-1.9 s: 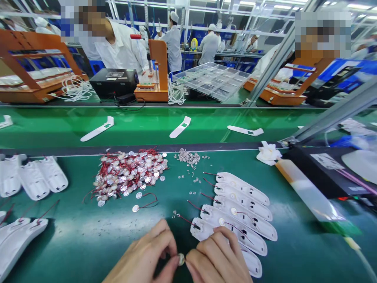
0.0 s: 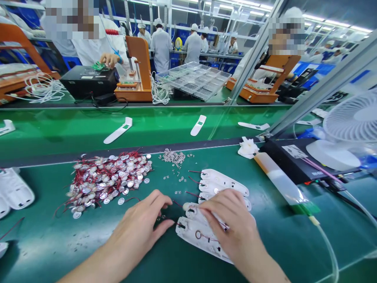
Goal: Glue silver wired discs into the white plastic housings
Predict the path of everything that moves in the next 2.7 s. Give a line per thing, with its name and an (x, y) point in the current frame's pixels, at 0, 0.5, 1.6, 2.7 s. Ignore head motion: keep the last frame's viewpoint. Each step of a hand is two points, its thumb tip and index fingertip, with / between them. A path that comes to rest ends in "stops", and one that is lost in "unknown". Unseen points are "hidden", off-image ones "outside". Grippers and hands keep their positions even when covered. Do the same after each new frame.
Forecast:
silver wired disc: (187, 207) (228, 180) hidden hidden
white plastic housing: (215, 200) (215, 200) (215, 200) (170, 128)
white plastic housing: (223, 191) (223, 191) (223, 191) (169, 122)
white plastic housing: (225, 182) (225, 182) (225, 182) (167, 116)
left hand: (166, 214)/(170, 212) (157, 195)/(158, 200) (194, 187)/(198, 183) (158, 128)/(154, 129)
right hand: (210, 205)/(203, 209) (230, 176)/(229, 182) (229, 180)/(217, 181) (261, 199)/(256, 193)

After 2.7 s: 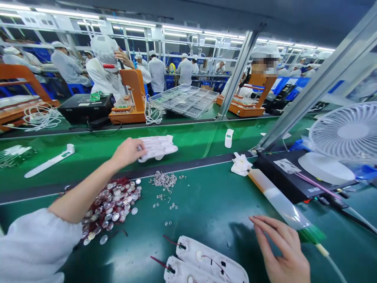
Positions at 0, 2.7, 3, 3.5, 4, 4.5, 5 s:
white plastic housing: (159, 151) (176, 147) (176, 147) (176, 147) hidden hidden hidden
white plastic housing: (158, 145) (173, 143) (173, 143) (173, 143) hidden hidden hidden
white plastic housing: (156, 140) (168, 140) (168, 140) (168, 140) hidden hidden hidden
left hand: (148, 150)/(145, 151) outside unknown
right hand: (257, 229)/(251, 220) (168, 277)/(164, 246) (148, 233)/(150, 211) outside outside unknown

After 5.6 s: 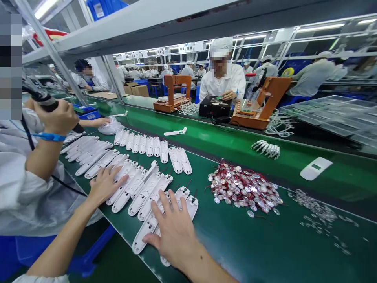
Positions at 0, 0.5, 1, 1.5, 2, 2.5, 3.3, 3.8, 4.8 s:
white plastic housing: (181, 224) (233, 274) outside outside stops
white plastic housing: (168, 214) (213, 252) outside outside stops
white plastic housing: (150, 226) (186, 266) outside outside stops
white plastic housing: (156, 197) (156, 197) (156, 197) (255, 254) outside (271, 282) outside outside outside
white plastic housing: (145, 193) (145, 193) (145, 193) (233, 242) (245, 262) (243, 265) (282, 282) outside outside
white plastic housing: (144, 179) (144, 179) (144, 179) (144, 179) (215, 230) (215, 247) (222, 243) outside outside
white plastic housing: (130, 189) (172, 234) outside outside (190, 258) (208, 241) (206, 237) outside outside
white plastic housing: (123, 185) (138, 197) (157, 212) (182, 233) (176, 213) (185, 206) (182, 206) (182, 206) outside
white plastic housing: hidden hidden hidden (170, 218) (164, 207) (173, 202) (167, 201) (187, 240) outside
white plastic housing: hidden hidden hidden (167, 215) (159, 206) (170, 204) (159, 204) (186, 232) outside
white plastic housing: hidden hidden hidden (162, 204) (154, 196) (154, 196) (157, 198) (191, 217) outside
right hand: (141, 232)/(152, 201) outside/(197, 260) outside (220, 273)/(217, 225) outside/(222, 257) outside/(221, 259) (206, 277)/(208, 229) outside/(262, 278) unknown

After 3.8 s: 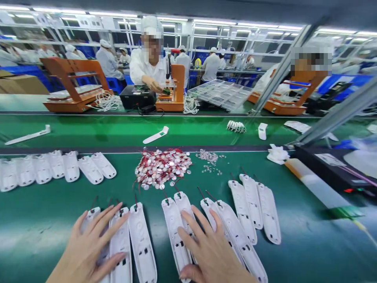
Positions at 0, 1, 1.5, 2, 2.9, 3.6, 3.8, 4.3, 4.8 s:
white plastic housing: (269, 212) (269, 212) (282, 199) (269, 180) (272, 179) (273, 174) (276, 175) (280, 177) (281, 176)
white plastic housing: (252, 200) (252, 200) (252, 200) (252, 200) (256, 183) (261, 178) (263, 179) (267, 180) (272, 179)
white plastic housing: (239, 238) (281, 208) (268, 193) stops
white plastic housing: (221, 232) (259, 194) stops
white plastic housing: (190, 224) (247, 198) (247, 198) (247, 198) (241, 199) (242, 197) (243, 197) (246, 197) (246, 197)
white plastic housing: (176, 236) (259, 208) (259, 208) (259, 208) (254, 219) (256, 219) (256, 221) (249, 218) (249, 218)
white plastic housing: (142, 242) (219, 224) (225, 219) (226, 220) (229, 222) (234, 221) (235, 220) (232, 218) (232, 218)
white plastic housing: (121, 248) (207, 225) hidden hidden (220, 223) (223, 220) stops
white plastic housing: (105, 245) (200, 216) hidden hidden (219, 210) stops
white plastic housing: (87, 234) (209, 194) stops
left hand: (122, 242)/(130, 213) (218, 235)/(233, 232) unknown
right hand: (178, 272)/(177, 230) (270, 225)/(290, 200) (297, 200)/(290, 188) (281, 176)/(275, 171) (259, 174)/(266, 166) (256, 171)/(262, 164) (259, 171)/(263, 165) (261, 172)/(265, 166) (260, 170)/(261, 160)

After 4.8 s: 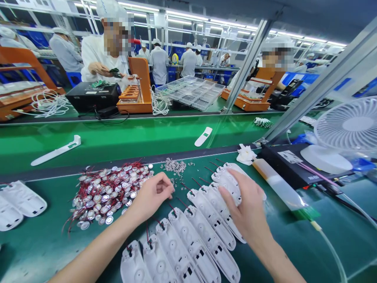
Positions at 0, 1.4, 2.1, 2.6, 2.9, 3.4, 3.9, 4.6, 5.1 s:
white plastic housing: (160, 263) (160, 263) (166, 278) outside stops
left hand: (172, 185)/(171, 190) (169, 178)/(171, 180) (167, 175)/(169, 174) (167, 178)/(170, 179) (171, 179)/(171, 180) (175, 182)/(173, 182) (171, 183)/(173, 183) (174, 186)/(176, 185) (172, 178)/(174, 179)
right hand: (219, 188)/(223, 173) outside unknown

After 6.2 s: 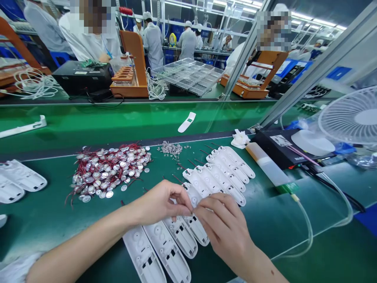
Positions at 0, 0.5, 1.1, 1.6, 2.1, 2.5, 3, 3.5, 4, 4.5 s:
white plastic housing: (167, 249) (167, 249) (167, 249) (164, 243) (163, 240) stops
left hand: (193, 214)/(191, 212) (177, 168)/(177, 168) (172, 166)/(177, 168) (172, 165)/(174, 167) (196, 194)/(188, 193) (206, 212)/(195, 212) (178, 159)/(182, 162) (174, 154)/(174, 155) (172, 152)/(174, 153) (169, 154)/(169, 156)
right hand: (204, 211)/(194, 213) (223, 213)/(215, 217) (187, 279)/outside outside/(182, 281) (203, 204)/(196, 204) (206, 215)/(197, 216) (242, 199)/(235, 201) (239, 231)/(227, 234) (242, 243)/(223, 233) (240, 213)/(229, 211)

